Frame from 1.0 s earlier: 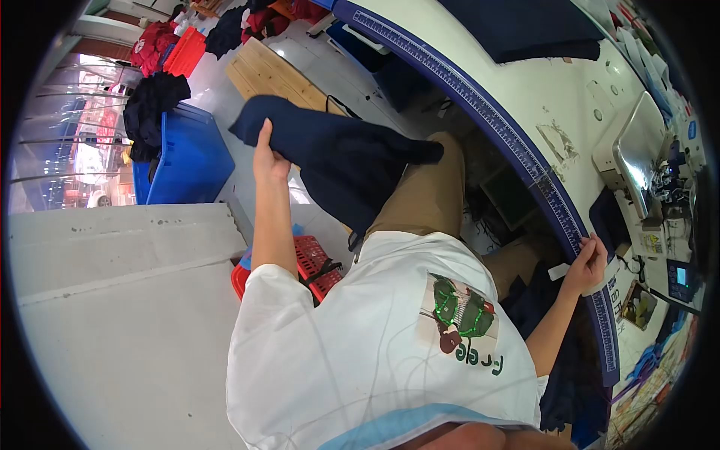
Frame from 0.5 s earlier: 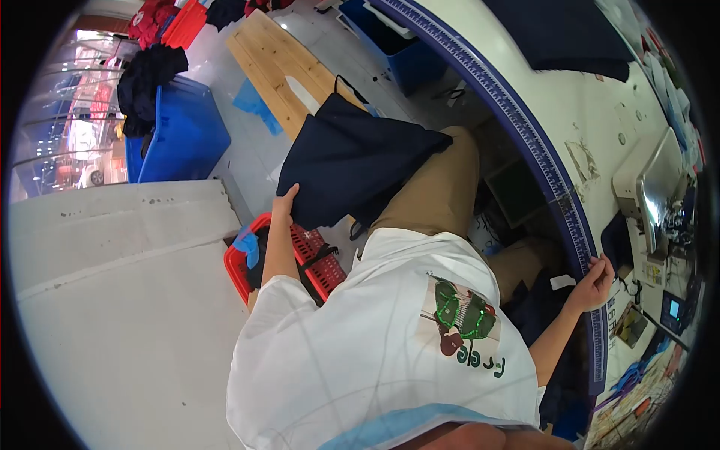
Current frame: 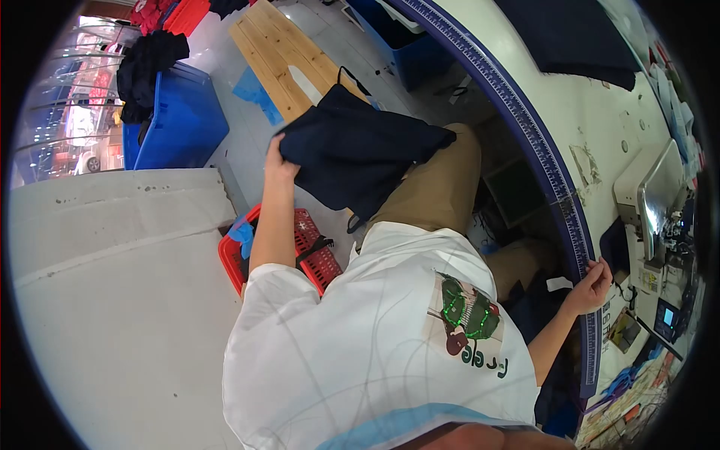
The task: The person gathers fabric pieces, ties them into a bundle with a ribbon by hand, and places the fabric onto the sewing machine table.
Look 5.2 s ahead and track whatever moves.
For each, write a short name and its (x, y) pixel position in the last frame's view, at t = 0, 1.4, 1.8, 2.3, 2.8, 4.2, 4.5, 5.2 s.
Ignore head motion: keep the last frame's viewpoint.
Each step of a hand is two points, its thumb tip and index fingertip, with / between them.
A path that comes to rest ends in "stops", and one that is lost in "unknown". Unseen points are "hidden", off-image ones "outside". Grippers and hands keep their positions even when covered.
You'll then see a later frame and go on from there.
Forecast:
navy fabric pieces: (360, 152) (402, 184) (421, 193) (392, 195) (556, 67) (560, 76) stops
black ribbon: (342, 72) (342, 72) (342, 72) (342, 72) (342, 72) (332, 112) (266, 17) (332, 85)
left hand: (284, 132)/(292, 129) (329, 179)/(357, 177) (340, 155)/(350, 163) (250, 126)/(254, 122) unknown
right hand: (600, 265)/(601, 258) (489, 262)/(463, 250) (507, 286)/(485, 269) (559, 312)/(555, 298) (566, 206)/(565, 189) (607, 214)/(603, 209) (606, 217)/(604, 210) (605, 221)/(603, 212)

